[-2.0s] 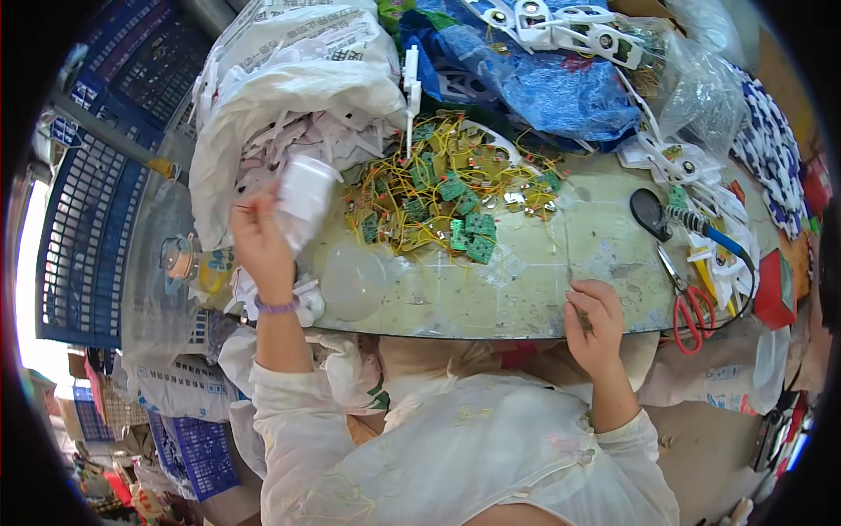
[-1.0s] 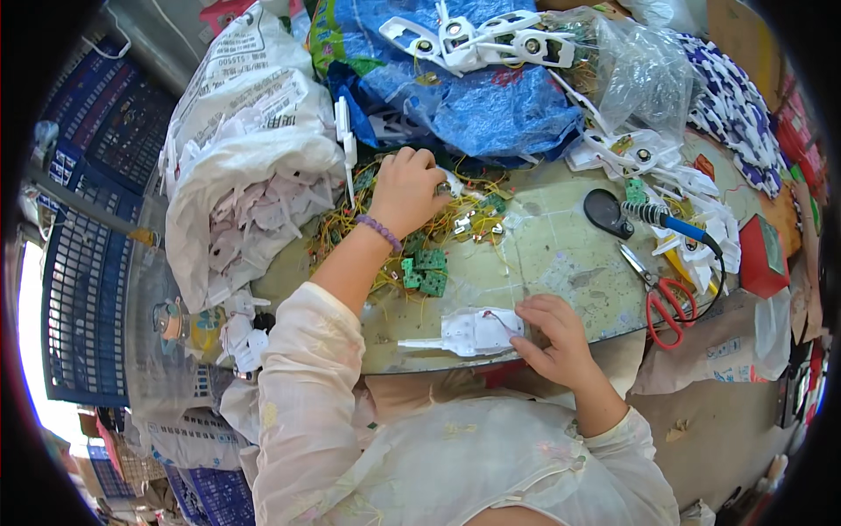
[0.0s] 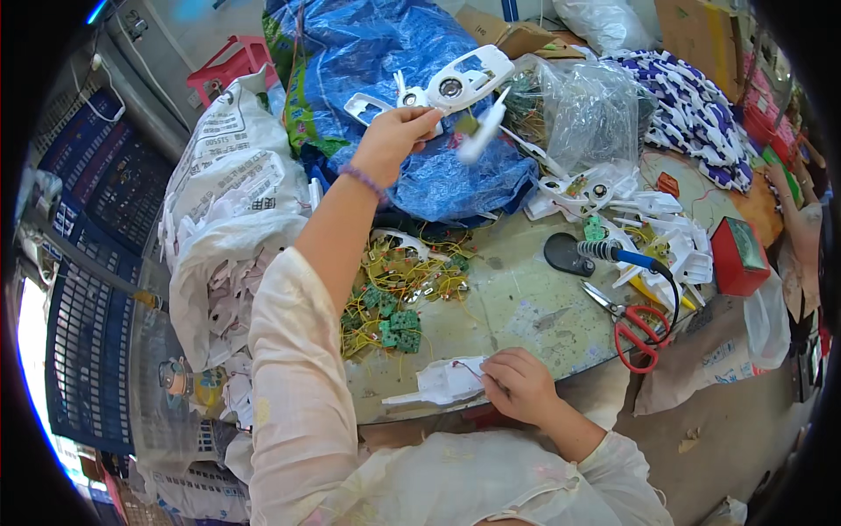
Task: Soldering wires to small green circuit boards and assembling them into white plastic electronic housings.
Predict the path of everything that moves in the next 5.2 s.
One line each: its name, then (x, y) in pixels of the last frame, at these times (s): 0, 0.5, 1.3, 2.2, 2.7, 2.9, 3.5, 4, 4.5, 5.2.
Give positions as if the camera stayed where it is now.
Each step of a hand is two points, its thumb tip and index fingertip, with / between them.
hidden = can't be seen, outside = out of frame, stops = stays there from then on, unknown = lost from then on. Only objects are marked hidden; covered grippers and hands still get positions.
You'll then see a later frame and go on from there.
white plastic back housing with red wire: (449, 381) (452, 379) (452, 379) (452, 379) (452, 379) (452, 379) (452, 379) (452, 379) (468, 385) (476, 379)
white front housing with speaker: (465, 80) (421, 183) (419, 242) (453, 281) (465, 300) stops
small green circuit board: hidden hidden (397, 343) (460, 352) (449, 338) (450, 331) (480, 332) (470, 326) (489, 331) (504, 339)
white front housing with speaker and attached board: (482, 130) (491, 243) stops
left hand: (439, 112)/(438, 117) (388, 239)/(392, 234) (392, 301)/(396, 293) (447, 350)/(451, 336) (433, 330)/(439, 318) (436, 330)/(444, 322) (441, 341)/(445, 315) (465, 332)/(461, 313) (478, 371)/(477, 363) (489, 356)/(487, 350)
right hand: (485, 378)/(485, 367) (501, 336)/(500, 312) (472, 314)/(473, 284) (469, 273)/(466, 280) (470, 352)/(466, 332) (470, 347)/(466, 323) (497, 323)/(483, 307) (483, 334)/(475, 313) (502, 329)/(497, 316) (512, 365)/(517, 352)

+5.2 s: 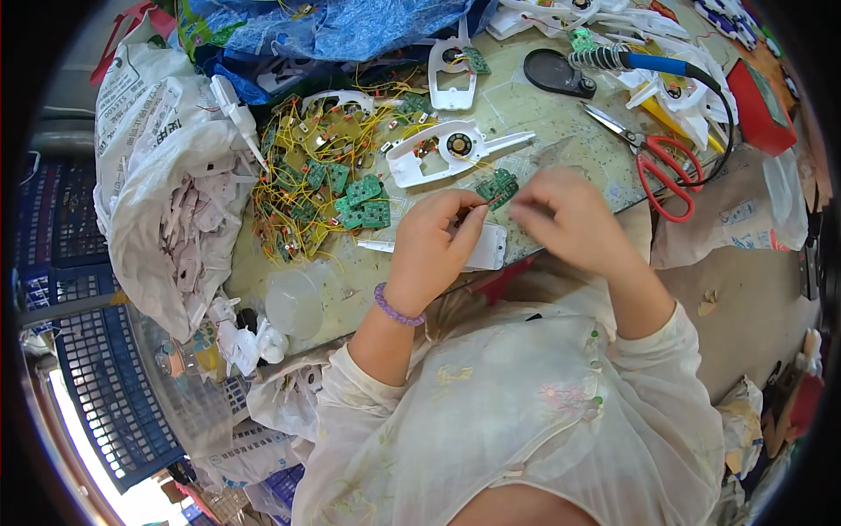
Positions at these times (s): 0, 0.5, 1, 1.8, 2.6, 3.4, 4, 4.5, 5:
white plastic back housing with red wire: (470, 246) (454, 254) (456, 254) (452, 254) (444, 253) (454, 253) (449, 254) stops
blue-handled soldering iron: (636, 60) (636, 60) (636, 60) (636, 60) (636, 60) (636, 60) (643, 62) (621, 223) (578, 234)
left hand: (480, 213)/(476, 206) (475, 212)/(472, 208) (478, 214)/(472, 206) (470, 216)/(469, 211) (463, 204)/(462, 194) (477, 222)/(480, 208) (473, 226)/(474, 214) (470, 224)/(475, 213) (468, 232)/(477, 217)
right hand: (513, 221)/(516, 202) (509, 238)/(513, 227) (499, 210)/(505, 204) (501, 192)/(494, 179) (482, 246)/(490, 239) (515, 208)/(502, 180) (642, 44)/(643, 53) (680, 242)/(673, 237) (632, 253)/(625, 244)

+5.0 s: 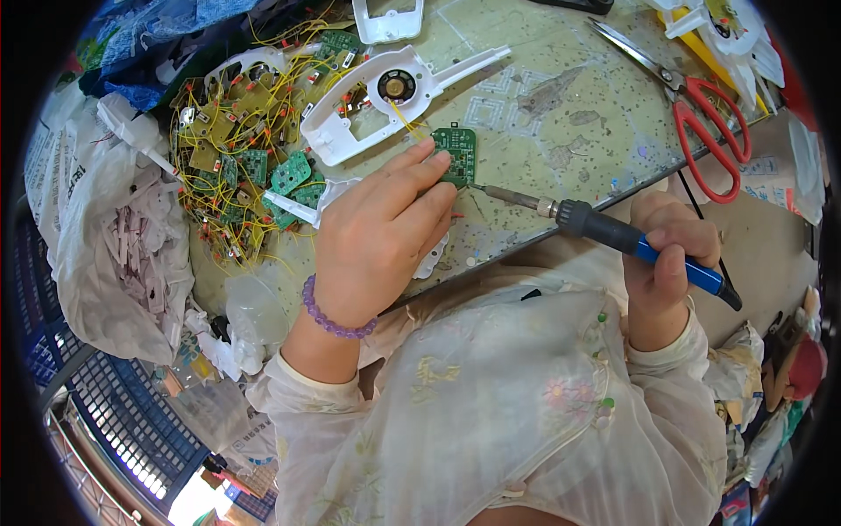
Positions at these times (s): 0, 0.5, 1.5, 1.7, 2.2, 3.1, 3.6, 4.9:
white plastic back housing with red wire: (414, 245) (345, 206) (342, 203) (341, 203) (339, 202) (421, 247) (425, 246) (419, 259)
blue-handled soldering iron: (598, 226) (601, 214) (595, 223) (602, 222) (609, 209) (632, 198) (650, 194) (602, 216)
right hand: (671, 260)/(659, 238) (682, 242)/(666, 225) (663, 262)/(657, 235) (676, 255)/(664, 231) (686, 235)/(671, 215) (698, 200)/(678, 189) (715, 208)/(700, 198) (662, 237)/(656, 219)

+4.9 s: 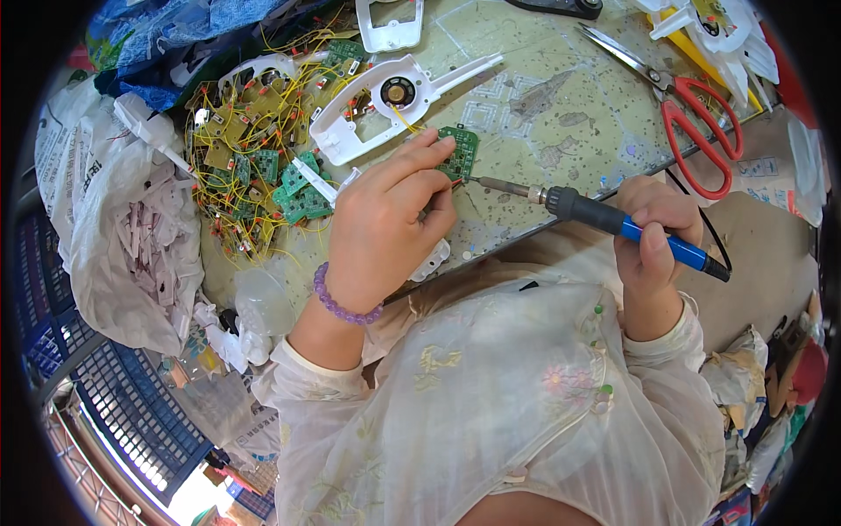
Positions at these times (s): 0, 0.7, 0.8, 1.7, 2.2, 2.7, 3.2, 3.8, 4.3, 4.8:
white plastic back housing with red wire: (420, 255) (428, 251) (422, 246) (359, 202) (359, 206) (343, 224) (382, 265) (382, 265) (382, 265) (354, 262)
white front housing with speaker: (377, 107) (377, 107) (377, 107) (377, 107) (377, 107) (379, 102) (333, 161) (291, 207) (404, 192) (401, 209)
small green circuit board: (456, 154) (456, 153) (456, 153) (460, 151) (464, 150) (454, 148) (401, 171) (333, 204) (345, 191) hidden
blue-handled soldering iron: (587, 212) (588, 214) (588, 214) (786, 151) outside outside stops
right hand: (648, 232)/(643, 215) (643, 235)/(640, 219) (644, 235)/(640, 218) (813, 202)/(816, 187) outside (494, 79)/(479, 57) (456, 125)/(452, 107) (360, 209)/(303, 204) (293, 178)/(307, 152) (308, 201)/(292, 149)

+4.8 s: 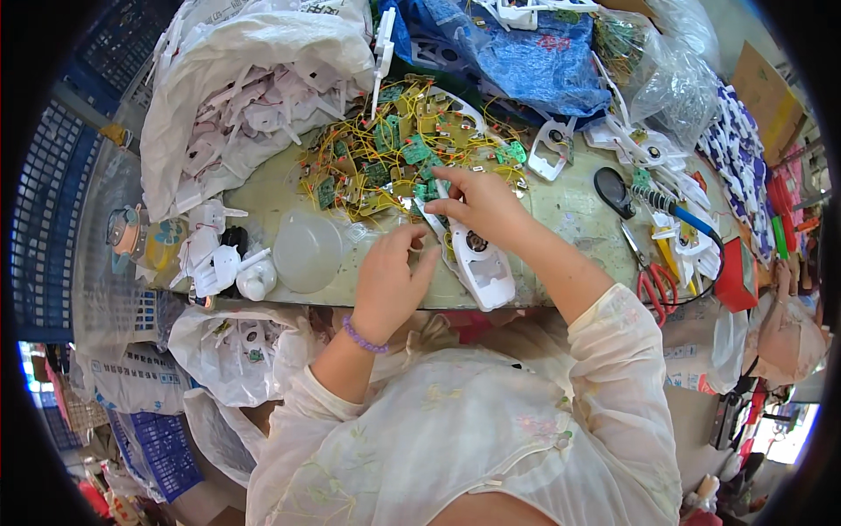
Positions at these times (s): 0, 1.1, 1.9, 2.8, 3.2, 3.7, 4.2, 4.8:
white plastic back housing with red wire: (460, 266) (238, 378) hidden hidden hidden hidden hidden hidden
white front housing with speaker: (482, 259) (241, 365) hidden hidden hidden hidden hidden hidden
white plastic back housing with red wire: hidden hidden hidden (275, 164) (406, 228) (492, 274) (494, 297) (477, 282)
white plastic back housing: hidden hidden hidden (304, 139) (298, 161) stops
left hand: (448, 257)/(428, 237) (218, 357)/(225, 351) (253, 342)/(239, 341) (265, 168)/(261, 164) (365, 200)/(389, 183) (452, 297)/(484, 276) (448, 293)/(492, 279) (434, 300)/(456, 282)
right hand: (428, 210)/(434, 171) outside outside (496, 379)/(474, 344) (426, 333)/(433, 269) (497, 267)/(485, 242) (444, 216)/(447, 244) (557, 26)/(558, 17)

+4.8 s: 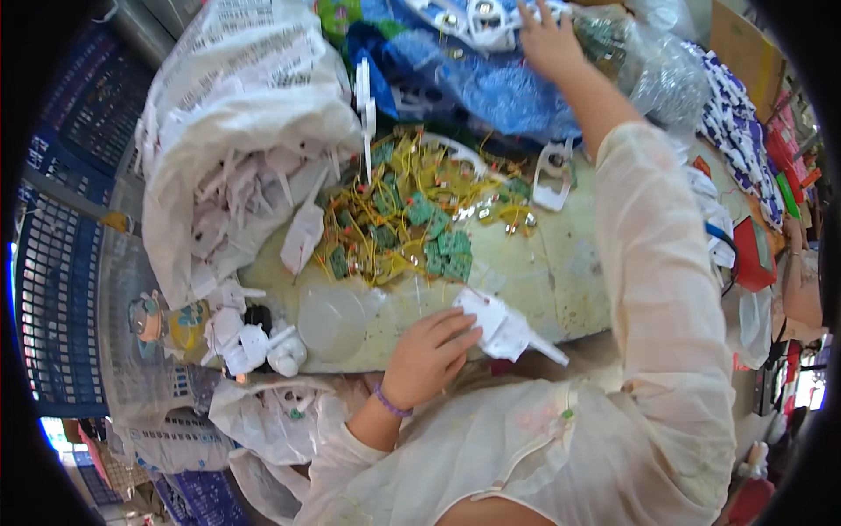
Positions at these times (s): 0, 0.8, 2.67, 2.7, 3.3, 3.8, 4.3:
white front housing with speaker: (541, 13) (536, 276) (535, 293) (535, 293) (525, 260) (550, 245) (550, 245)
small green circuit board: hidden hidden (525, 254) (527, 256) (546, 262) (540, 282) (542, 280)
left hand: (460, 349)/(479, 330) (476, 314)/(471, 304) (506, 268)/(515, 261) (506, 271)/(517, 262) (487, 255)/(494, 230) (490, 273)/(472, 265) (484, 295)/(474, 289)
right hand: (533, 39)/(532, 29) (530, 252)/(512, 244) (538, 255)/(531, 227) (536, 256)/(527, 227) (556, 271)/(554, 240) (552, 282)/(556, 271) (533, 361)/(543, 352)

